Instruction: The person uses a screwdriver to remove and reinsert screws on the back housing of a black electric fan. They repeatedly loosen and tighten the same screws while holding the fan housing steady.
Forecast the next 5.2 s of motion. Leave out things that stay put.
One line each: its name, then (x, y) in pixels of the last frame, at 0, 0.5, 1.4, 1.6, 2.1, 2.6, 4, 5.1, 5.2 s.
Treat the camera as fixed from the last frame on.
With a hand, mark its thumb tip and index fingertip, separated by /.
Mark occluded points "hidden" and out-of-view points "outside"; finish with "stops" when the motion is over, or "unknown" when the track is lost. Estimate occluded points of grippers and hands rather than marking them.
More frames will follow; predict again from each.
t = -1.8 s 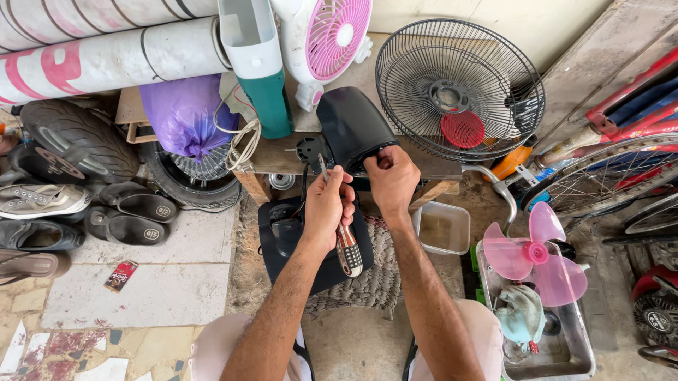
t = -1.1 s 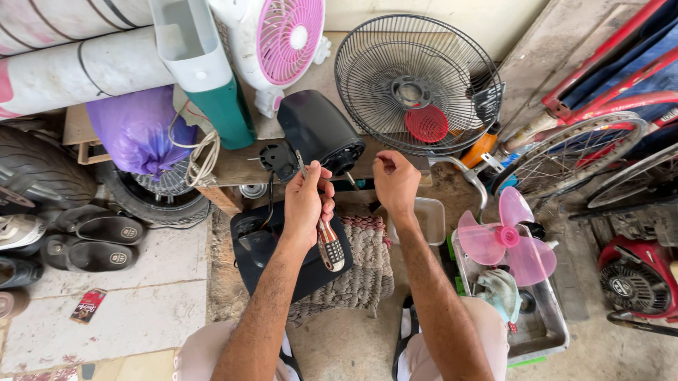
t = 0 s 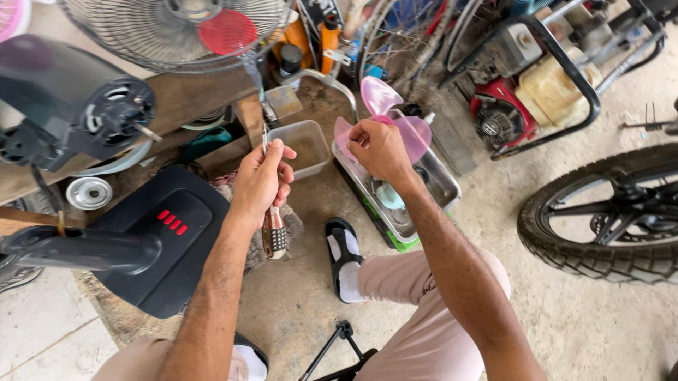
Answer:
screwdriver with stars-and-stripes handle: (272, 217) (287, 231) (301, 230) (300, 230) (274, 225) (237, 171) (210, 127) (210, 132) (213, 131)
left hand: (277, 142)/(291, 159) (306, 175)/(311, 192) (321, 187)/(321, 200) (317, 184)/(319, 199) (282, 167)/(293, 183) (198, 124)/(221, 131) (125, 108)/(160, 113) (131, 106)/(164, 110) (132, 107)/(166, 112)
right hand: (350, 144)/(354, 139) (375, 176)/(373, 174) (366, 185)/(359, 181) (369, 179)/(362, 175) (341, 156)/(340, 155) (232, 183)/(231, 155) (212, 137)/(201, 110) (214, 124)/(204, 132) (216, 127)/(208, 130)

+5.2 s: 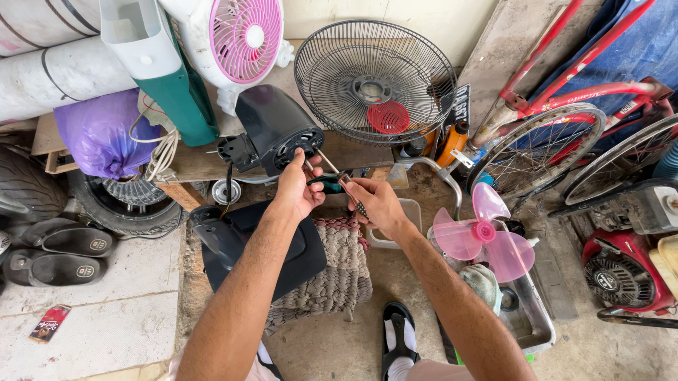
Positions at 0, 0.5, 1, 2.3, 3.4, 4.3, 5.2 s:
left hand: (298, 150)/(318, 161) (299, 148)/(319, 164) (307, 150)/(318, 163) (331, 163)/(332, 167) (330, 161)/(332, 156) (335, 158)/(340, 160) (327, 153)/(335, 157)
right hand: (352, 186)/(342, 185) (359, 182)/(353, 194) (353, 196)/(361, 183) (340, 188)/(360, 173) (364, 178)/(358, 178) (351, 188)/(374, 158) (356, 186)/(371, 157)

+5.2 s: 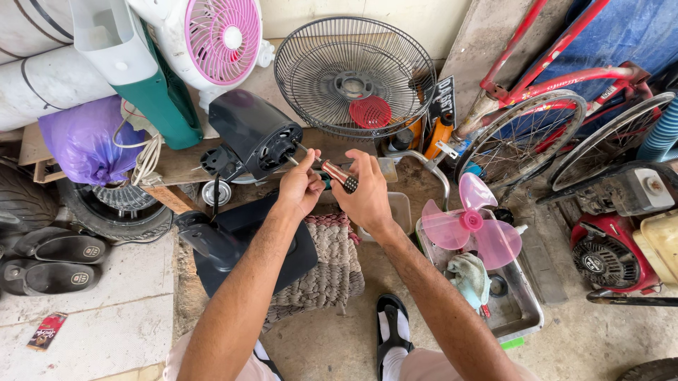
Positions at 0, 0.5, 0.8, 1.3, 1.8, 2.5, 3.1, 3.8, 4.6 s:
right hand: (337, 182)/(350, 152) (338, 177)/(346, 151) (340, 186)/(340, 157) (342, 175)/(350, 152) (333, 180)/(350, 153) (333, 182)/(347, 154) (339, 175)/(348, 164) (346, 172)/(348, 173) (334, 181)/(340, 161)

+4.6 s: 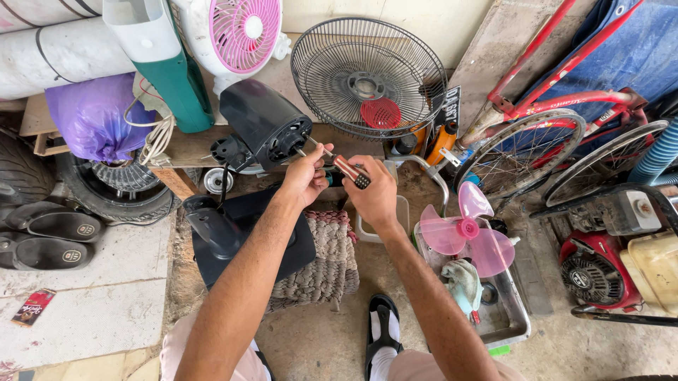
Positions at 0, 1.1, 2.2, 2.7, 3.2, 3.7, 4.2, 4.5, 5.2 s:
screwdriver with stars-and-stripes handle: (344, 167) (343, 168) (340, 156) (270, 130) (272, 135) (276, 133) (275, 136) stops
left hand: (320, 144)/(331, 147) (323, 144)/(332, 149) (347, 153)/(358, 154) (279, 146)/(266, 116) (276, 148)/(267, 119) stops
right hand: (345, 177)/(353, 158) (354, 163)/(365, 143) (367, 155)/(358, 159) (313, 141)/(315, 145) (304, 137)/(307, 145) (309, 140)/(311, 140) stops

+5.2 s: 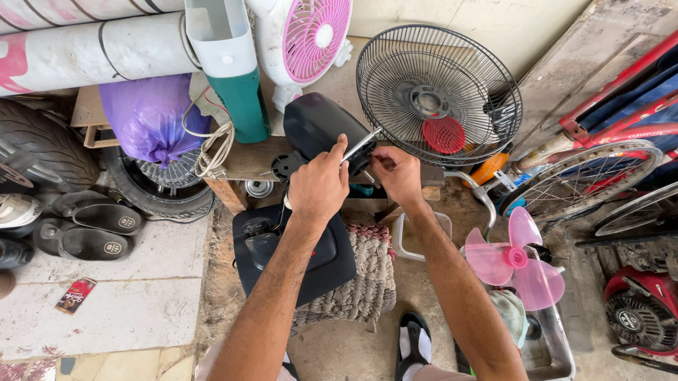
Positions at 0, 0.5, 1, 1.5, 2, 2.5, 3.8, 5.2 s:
screwdriver with stars-and-stripes handle: (347, 155) (349, 157) (344, 161) (338, 158) (403, 202) stops
black electric fan body with motor housing: (323, 129) (325, 129) (334, 132) (338, 136) (340, 142) stops
left hand: (346, 164)/(342, 135) (343, 171)/(342, 136) (338, 174)/(349, 138) (347, 158)/(335, 150) (396, 181)/(402, 187) (380, 177)/(392, 175) (380, 175)/(394, 176) (380, 173)/(395, 180)
right hand: (373, 159)/(374, 153) (376, 158)/(375, 150) (376, 167)/(375, 159) (381, 165)/(380, 164) (406, 216)/(393, 208) (415, 213)/(397, 208) (412, 205)/(402, 213) (414, 200)/(408, 217)

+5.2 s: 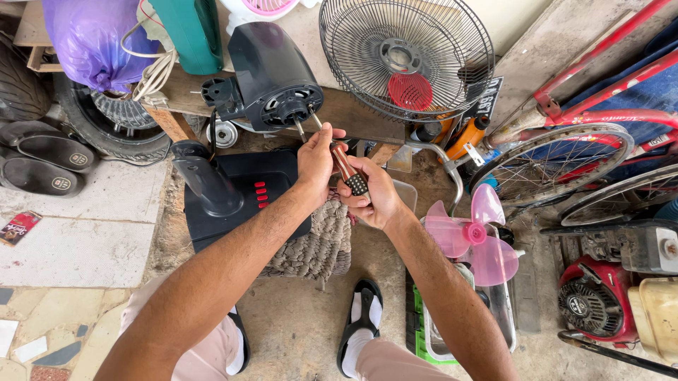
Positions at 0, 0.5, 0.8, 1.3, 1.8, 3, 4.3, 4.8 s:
left hand: (326, 126)/(342, 137) (327, 126)/(344, 137) (327, 126)/(344, 136) (331, 128)/(331, 140) (318, 132)/(333, 135) (321, 128)/(323, 132) stops
right hand: (353, 156)/(345, 173) (354, 156)/(345, 172) (353, 157)/(345, 175) (337, 171)/(346, 162) (347, 161)/(334, 173) (338, 161)/(341, 155) (335, 164)/(342, 150) (333, 162)/(341, 148)

